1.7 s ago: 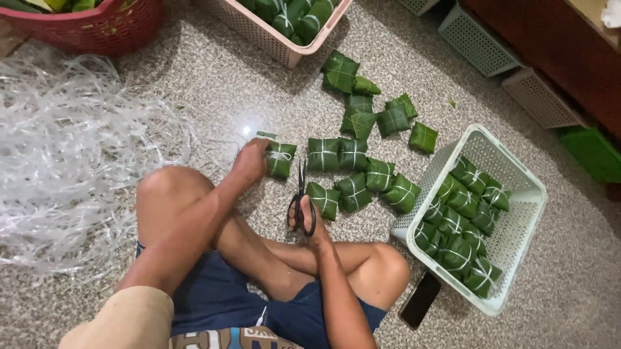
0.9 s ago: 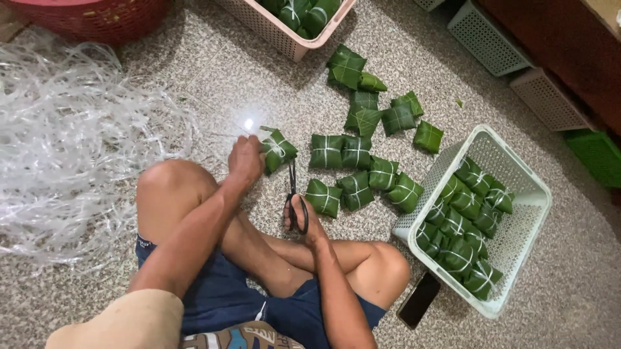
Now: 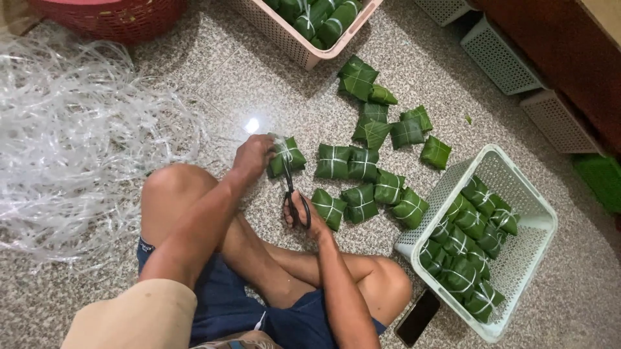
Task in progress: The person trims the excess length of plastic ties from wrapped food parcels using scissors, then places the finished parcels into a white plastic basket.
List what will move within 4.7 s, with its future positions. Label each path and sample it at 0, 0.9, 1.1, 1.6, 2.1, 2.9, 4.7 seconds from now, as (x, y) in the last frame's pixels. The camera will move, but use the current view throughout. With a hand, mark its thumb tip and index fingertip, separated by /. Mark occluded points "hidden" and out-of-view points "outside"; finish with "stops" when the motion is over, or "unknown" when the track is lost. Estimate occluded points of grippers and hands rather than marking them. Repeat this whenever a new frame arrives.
black scissors: (292, 194) (289, 178) (293, 195) (319, 200) (309, 200) (294, 199) hidden
tied banana leaf parcel: (285, 157) (291, 160) (287, 158) (289, 150) (284, 146) (294, 147) (321, 197)
left hand: (273, 151)/(277, 149) (276, 160)/(269, 151) (276, 155)/(270, 151) (289, 174)/(277, 141) (277, 159)/(279, 143) (292, 157)/(289, 155) (304, 216)/(310, 189)
right hand: (295, 190)/(286, 208) (283, 176)/(279, 186) (293, 180)/(289, 196) (325, 199)/(307, 207) (314, 198)/(300, 207) (299, 195)/(287, 207) unknown

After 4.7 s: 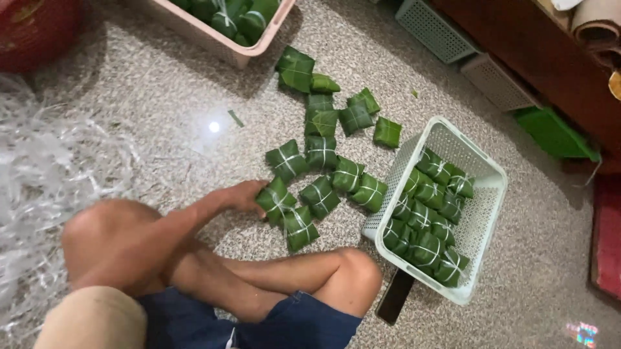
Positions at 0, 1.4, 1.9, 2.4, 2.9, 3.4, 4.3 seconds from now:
folded banana leaf parcel: (319, 102) (283, 161) (247, 184) (220, 148) (229, 168) (198, 180) (235, 175)
folded banana leaf parcel: (320, 122) (234, 170) (214, 183) (220, 168) hidden hidden hidden
clear plastic tie: hidden hidden hidden hidden hidden (164, 167) (314, 274)
left hand: (264, 222)/(267, 192) (241, 175)/(238, 162) (244, 134)/(244, 147) (225, 186)/(212, 140) (175, 159)/(174, 151) (115, 147)/(119, 142) (233, 197)/(233, 151)

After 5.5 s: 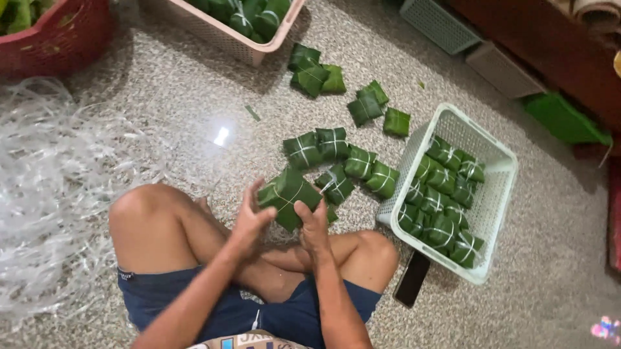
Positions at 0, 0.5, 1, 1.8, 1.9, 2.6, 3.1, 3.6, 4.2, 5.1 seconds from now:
folded banana leaf parcel: (290, 198) (271, 211) (278, 243) (272, 210) (276, 220) (275, 207) (281, 197) (247, 174) (246, 162) (237, 157)
clear plastic tie: (328, 184) (310, 194) (292, 191) (278, 261) (283, 255) (274, 210) (278, 196) (243, 174) (242, 166) (234, 149)
left hand: (283, 209)/(266, 181) (265, 207)/(264, 199) (278, 245)/(284, 215) (275, 219)/(269, 185) (280, 234)/(275, 192) (269, 201)/(267, 187) (256, 175)/(268, 172) (234, 135)/(239, 141) (211, 133)/(220, 135) (222, 130)/(229, 134)
right hand: (289, 203)/(302, 188) (306, 210)/(298, 204) (292, 235)/(286, 232) (283, 285)/(278, 278) (297, 257)/(295, 252) (291, 220)/(289, 220) (282, 214)/(292, 193) (233, 199)/(262, 182) (236, 184)/(259, 179) (243, 147)/(251, 163)

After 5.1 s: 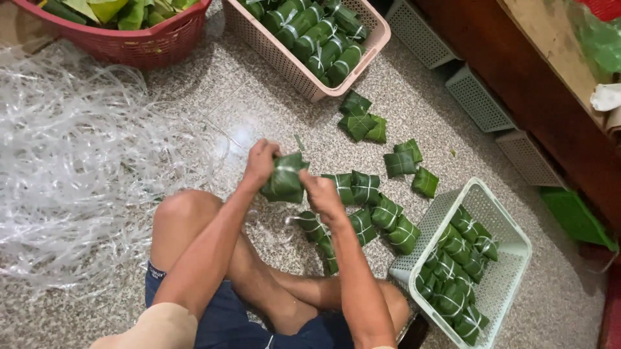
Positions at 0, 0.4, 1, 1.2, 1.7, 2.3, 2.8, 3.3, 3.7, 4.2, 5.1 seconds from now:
folded banana leaf parcel: (285, 177) (282, 165) (290, 163) (289, 162) (285, 159) (289, 160) (291, 155) (298, 164) stops
clear plastic tie: (285, 170) (282, 156) (287, 157) (284, 159) (292, 168) (300, 163) (295, 165) (304, 167) (303, 170) (303, 167) (303, 160)
left hand: (277, 148)/(281, 153) (269, 152)/(275, 151) (251, 139)/(257, 141) (269, 137)/(273, 141) (297, 169)/(295, 171) (298, 164)/(295, 165) (302, 172)/(293, 176) (305, 169)/(300, 170) (301, 170)/(302, 166) (301, 170)/(301, 166) (297, 160)/(295, 157)
right hand: (299, 172)/(300, 188) (294, 181)/(291, 183) (278, 176)/(284, 179) (288, 172)/(288, 185) (290, 175)/(290, 181) (300, 173)/(306, 164) (303, 152)/(302, 147) (309, 169)/(307, 177) (311, 172)/(308, 179) (312, 161)/(309, 157) (311, 155)/(308, 156)

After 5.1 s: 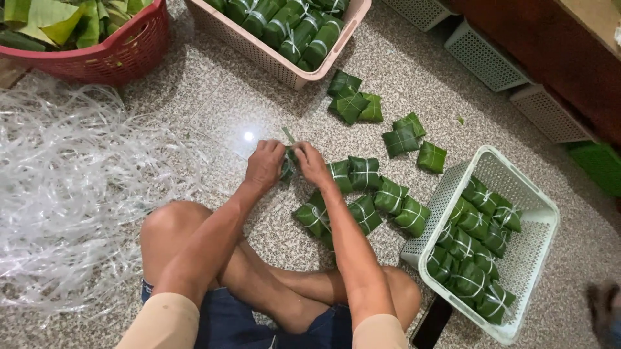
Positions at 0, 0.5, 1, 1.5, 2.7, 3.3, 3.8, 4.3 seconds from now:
folded banana leaf parcel: (287, 162) (287, 163) (283, 159) (286, 160) (279, 167) (262, 173) (271, 175) (272, 173)
clear plastic tie: (288, 155) (288, 156) (290, 158) (290, 161) (273, 166) (261, 172) (272, 167) (277, 171)
left hand: (282, 156)/(279, 154) (283, 154)/(280, 154) (287, 154)/(284, 157) (286, 159)/(285, 161) (267, 164)/(265, 168) (202, 123)/(188, 105) (275, 175)/(274, 173) (278, 173)/(273, 171)
right hand: (296, 149)/(293, 150) (291, 154)/(291, 155) (289, 160)/(286, 154) (295, 158)/(299, 159) (276, 170)/(285, 172) (270, 161)/(276, 170) (273, 161)/(274, 170) (292, 156)/(291, 171)

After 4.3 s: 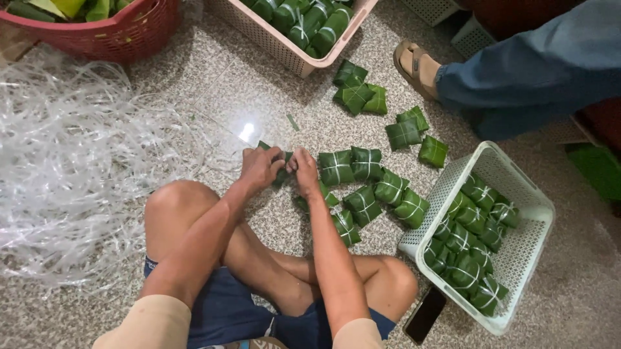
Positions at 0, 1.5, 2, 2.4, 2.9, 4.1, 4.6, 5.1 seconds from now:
folded banana leaf parcel: (278, 163) (276, 163) (276, 161) (277, 158) (277, 162) (293, 169) (279, 163) (279, 163)
left hand: (285, 163)/(279, 161) (282, 161)/(279, 161) (278, 162)/(281, 156) (275, 161)/(276, 162) (282, 168)/(275, 164) (304, 168)/(294, 152) (293, 137)/(288, 142) (296, 129)/(299, 139)
right hand: (299, 146)/(297, 161) (281, 163)/(280, 160) (281, 163)/(284, 162) (281, 162)/(281, 161) (281, 161)/(281, 160) outside unknown

